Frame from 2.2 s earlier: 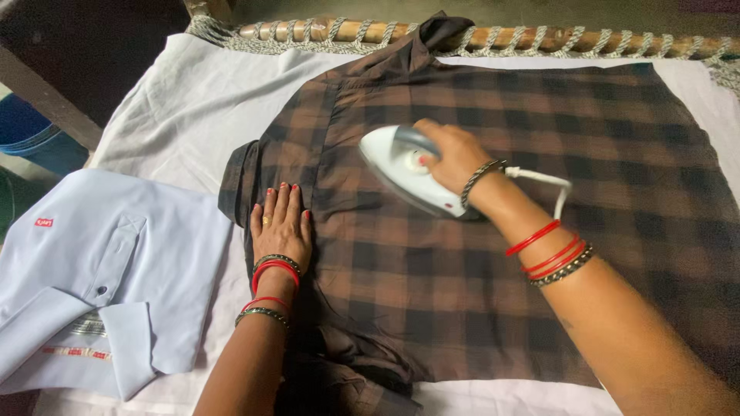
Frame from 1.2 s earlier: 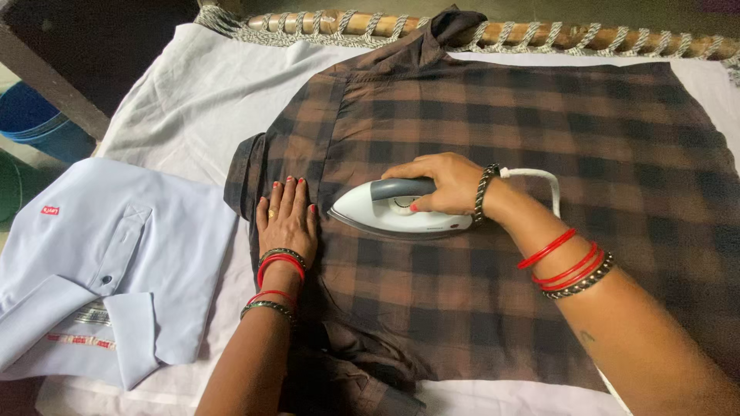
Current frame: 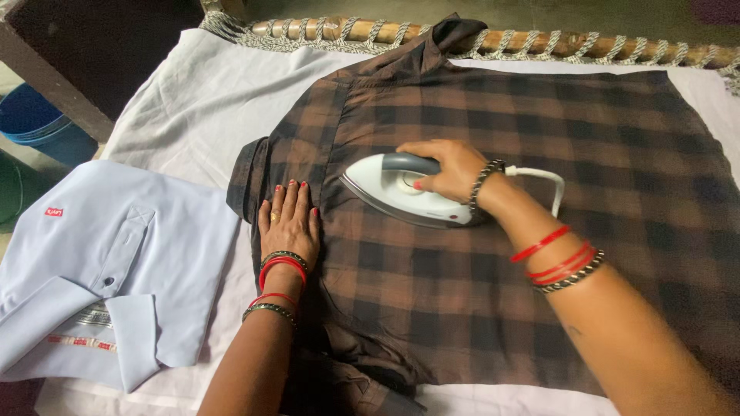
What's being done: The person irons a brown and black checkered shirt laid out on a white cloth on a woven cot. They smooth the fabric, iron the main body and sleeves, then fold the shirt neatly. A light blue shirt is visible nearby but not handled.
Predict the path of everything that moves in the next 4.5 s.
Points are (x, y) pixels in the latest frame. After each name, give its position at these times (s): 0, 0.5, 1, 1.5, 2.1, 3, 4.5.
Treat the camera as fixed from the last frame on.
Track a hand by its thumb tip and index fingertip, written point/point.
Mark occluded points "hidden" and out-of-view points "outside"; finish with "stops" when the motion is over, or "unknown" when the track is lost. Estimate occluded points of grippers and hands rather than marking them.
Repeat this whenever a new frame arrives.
white and gray electric iron: (410, 191) (430, 160) (575, 148) (640, 168) (489, 178) (393, 132) (504, 186)
right hand: (415, 189)/(399, 150) (432, 147)/(432, 114) (583, 130)/(597, 101) (649, 142)/(683, 131) (480, 158)/(494, 137) (388, 119)/(384, 90) (510, 169)/(516, 135)

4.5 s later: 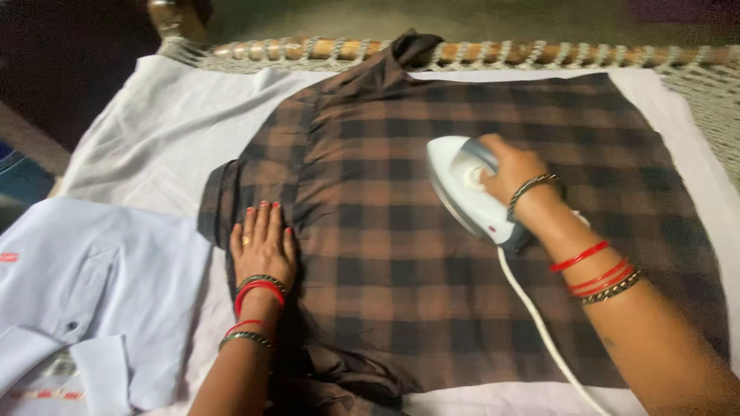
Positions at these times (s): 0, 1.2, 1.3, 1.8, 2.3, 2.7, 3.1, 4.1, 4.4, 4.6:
white and gray electric iron: (474, 191) (645, 203) (628, 211) (638, 288) (665, 222) (610, 202) (480, 220) (654, 197) (681, 232) (705, 248)
left hand: (287, 231)/(273, 202) (432, 270)/(421, 225) (442, 286)/(433, 239) (420, 336)/(424, 255) (428, 344)/(432, 257) (429, 344)/(437, 259) (427, 340)/(437, 256) (431, 339)/(437, 254) stops
right hand: (478, 174)/(480, 141) (658, 191)/(664, 157) (639, 200)/(646, 164) (657, 280)/(667, 240) (684, 207)/(707, 174) (616, 187)/(631, 155) (486, 207)/(485, 175) (676, 185)/(710, 157) (707, 219)/outside (737, 237)/outside

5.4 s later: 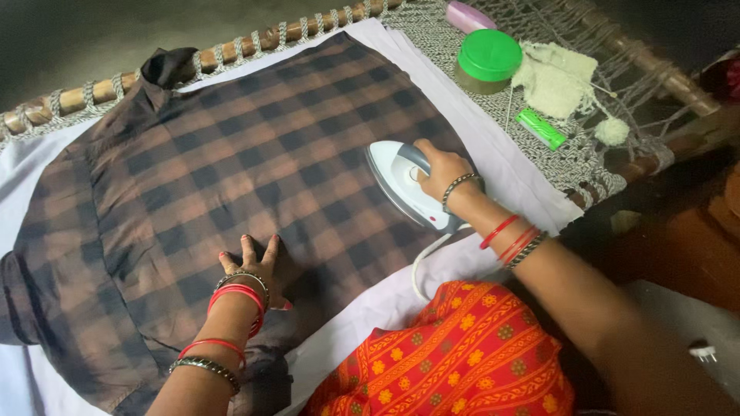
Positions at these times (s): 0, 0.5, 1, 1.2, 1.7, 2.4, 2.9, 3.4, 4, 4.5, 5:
white and gray electric iron: (410, 185) (413, 180) (431, 181) (437, 172) (436, 173) (460, 144) (456, 152) (409, 200) (433, 205) (432, 208) (425, 212)
left hand: (292, 309)/(274, 239) (456, 295)/(434, 290) (389, 259)/(386, 247) (417, 249)/(417, 245) (470, 251)/(470, 227) (493, 222)/(487, 221) (485, 241)/(481, 226) (511, 266)/(497, 254) (510, 265)/(504, 233) (499, 290)/(494, 267) (343, 393)/(337, 352)
right hand: (418, 174)/(418, 146) (426, 167)/(417, 142) (443, 172)/(431, 145) (447, 163)/(435, 137) (440, 164)/(426, 139) (468, 132)/(466, 103) (462, 141)/(459, 112) (408, 196)/(400, 168) (445, 198)/(430, 176) (437, 199)/(431, 181) (435, 201)/(427, 179)

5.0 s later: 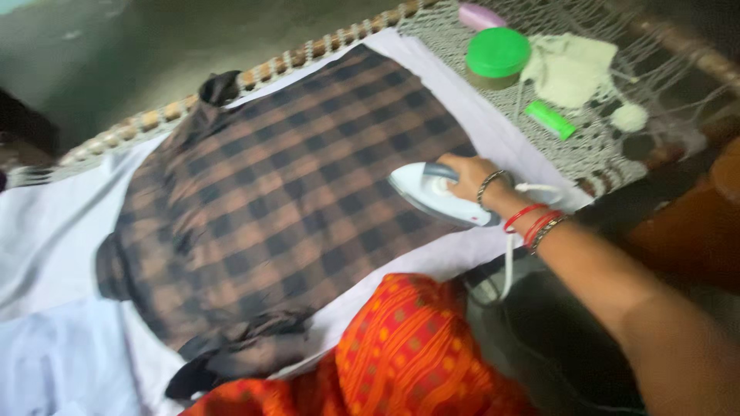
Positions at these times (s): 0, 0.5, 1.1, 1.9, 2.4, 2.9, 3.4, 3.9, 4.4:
white and gray electric iron: (439, 194) (448, 195) (445, 171) (450, 113) (429, 103) (357, 134) (287, 189) (409, 113) (470, 120)
left hand: (349, 340)/(348, 309) (161, 298)/(155, 265) (305, 239)/(294, 218) (268, 252)/(237, 211) (272, 258)/(239, 213) unknown
right hand: (448, 183)/(441, 163) (452, 187)/(447, 164) (455, 160)/(456, 138) (457, 97)/(464, 73) (435, 89)/(441, 65) (356, 121)/(356, 100) (288, 176)/(280, 161) (415, 100)/(422, 74) (476, 107)/(494, 82)

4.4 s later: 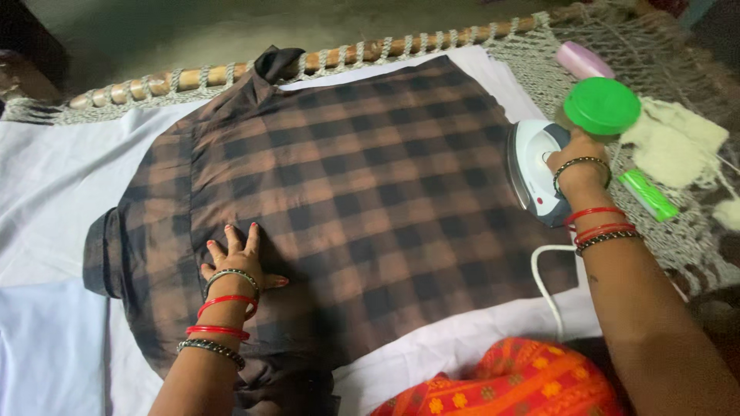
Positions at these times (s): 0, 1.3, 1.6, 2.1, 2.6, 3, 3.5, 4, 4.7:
white and gray electric iron: (540, 171) (613, 228) stops
brown and black checkered shirt: (330, 220) (330, 220) (330, 220) (332, 210) (337, 182) (327, 178) (314, 188) (323, 184) (323, 184)
left hand: (287, 286)/(255, 225) (212, 317)/(206, 301) outside/(182, 397) (63, 329)/(73, 321) (155, 108)/(119, 74) (163, 251)/(140, 244) (141, 261)/(131, 260) (294, 245)/(295, 218) (295, 266)/(282, 227)
right hand: (549, 157)/(574, 134) (539, 288)/(536, 266) (554, 308)/(546, 286) (542, 219)/(540, 213) (500, 155)/(505, 153) (503, 166)/(521, 154) (498, 149)/(513, 145) (370, 222)/(368, 184) (418, 207)/(426, 174)

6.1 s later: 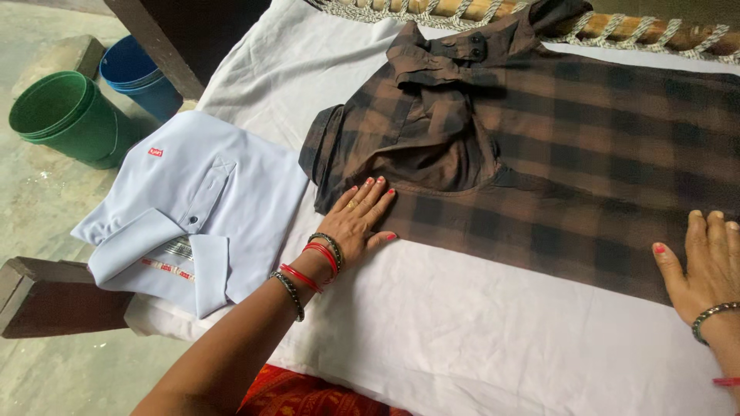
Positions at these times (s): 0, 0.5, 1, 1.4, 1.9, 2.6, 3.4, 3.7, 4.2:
brown and black checkered shirt: (526, 162) (526, 162) (536, 164) (527, 159) (534, 163) (517, 157) (510, 157) (515, 159) (539, 158)
left hand: (396, 234)/(392, 189) (392, 226)/(382, 186) (415, 151)/(406, 131) (391, 157)/(386, 145) (384, 156)/(381, 146) (371, 157)/(374, 148) (365, 199)/(381, 188) (372, 215)/(389, 195) (398, 189)/(388, 158)
right hand: (656, 246)/(699, 214) (658, 247)/(700, 213) (657, 234)/(693, 202) (513, 125)/(493, 107) outside outside outside outside (508, 124)/(510, 112)

